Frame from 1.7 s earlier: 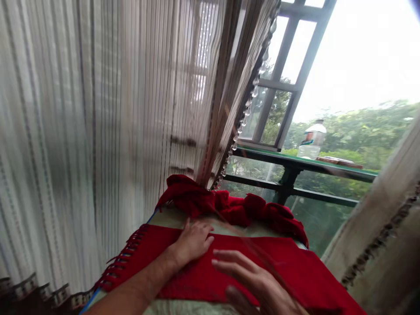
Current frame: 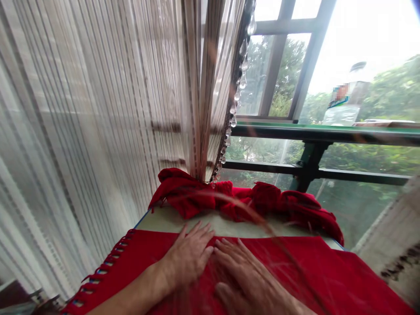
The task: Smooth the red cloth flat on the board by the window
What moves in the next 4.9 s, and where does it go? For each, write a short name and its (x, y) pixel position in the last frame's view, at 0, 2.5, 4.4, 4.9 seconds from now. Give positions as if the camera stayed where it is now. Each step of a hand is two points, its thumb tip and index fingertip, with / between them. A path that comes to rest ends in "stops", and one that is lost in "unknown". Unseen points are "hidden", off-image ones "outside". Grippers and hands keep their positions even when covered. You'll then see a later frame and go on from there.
flat red fringed cloth: (220, 280) (230, 274) stops
right hand: (215, 293)/(208, 252) (213, 294)/(198, 272) (231, 255)/(219, 246) (230, 256)/(218, 251)

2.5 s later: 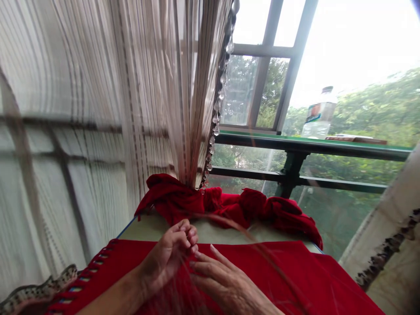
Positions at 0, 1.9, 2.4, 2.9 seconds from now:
right hand: (197, 306)/(183, 284) (217, 263)/(206, 255) (216, 264)/(205, 259) (213, 265)/(203, 263)

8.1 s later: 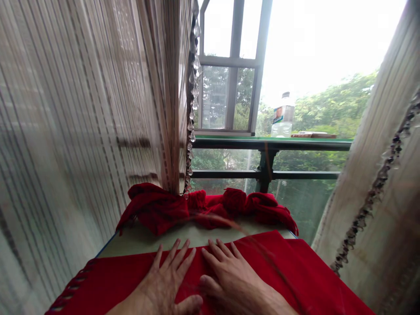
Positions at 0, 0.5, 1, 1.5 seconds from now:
flat red fringed cloth: (203, 283) (204, 284) (208, 280) (198, 268)
left hand: (205, 303)/(197, 253) (208, 312)/(202, 258) outside/(212, 270) (174, 284)/(174, 253)
right hand: (200, 281)/(201, 249) (204, 271)/(201, 246) (199, 270)/(195, 251) (198, 271)/(193, 252)

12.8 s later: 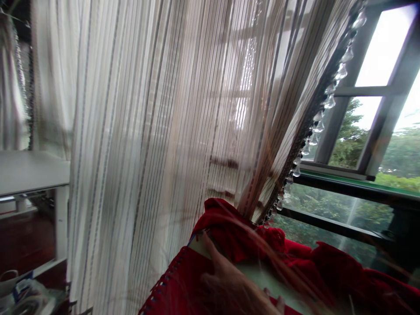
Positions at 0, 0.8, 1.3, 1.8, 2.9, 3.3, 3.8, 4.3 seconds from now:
flat red fringed cloth: (217, 296) (217, 296) (217, 296) (217, 296) outside outside outside outside

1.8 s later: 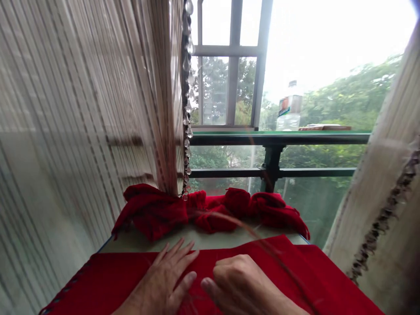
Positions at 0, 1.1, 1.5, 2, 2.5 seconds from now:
flat red fringed cloth: (205, 283) (203, 285) (206, 289) (202, 293) (203, 295)
left hand: (190, 276)/(200, 255) (184, 250)/(188, 254) (192, 252)/(197, 251) (188, 251)/(191, 250) (199, 282)/(200, 252)
right hand: (204, 281)/(224, 302) (222, 245)/(238, 263) (218, 262)/(217, 268) (200, 299)/(193, 267) (198, 305)/(198, 258)

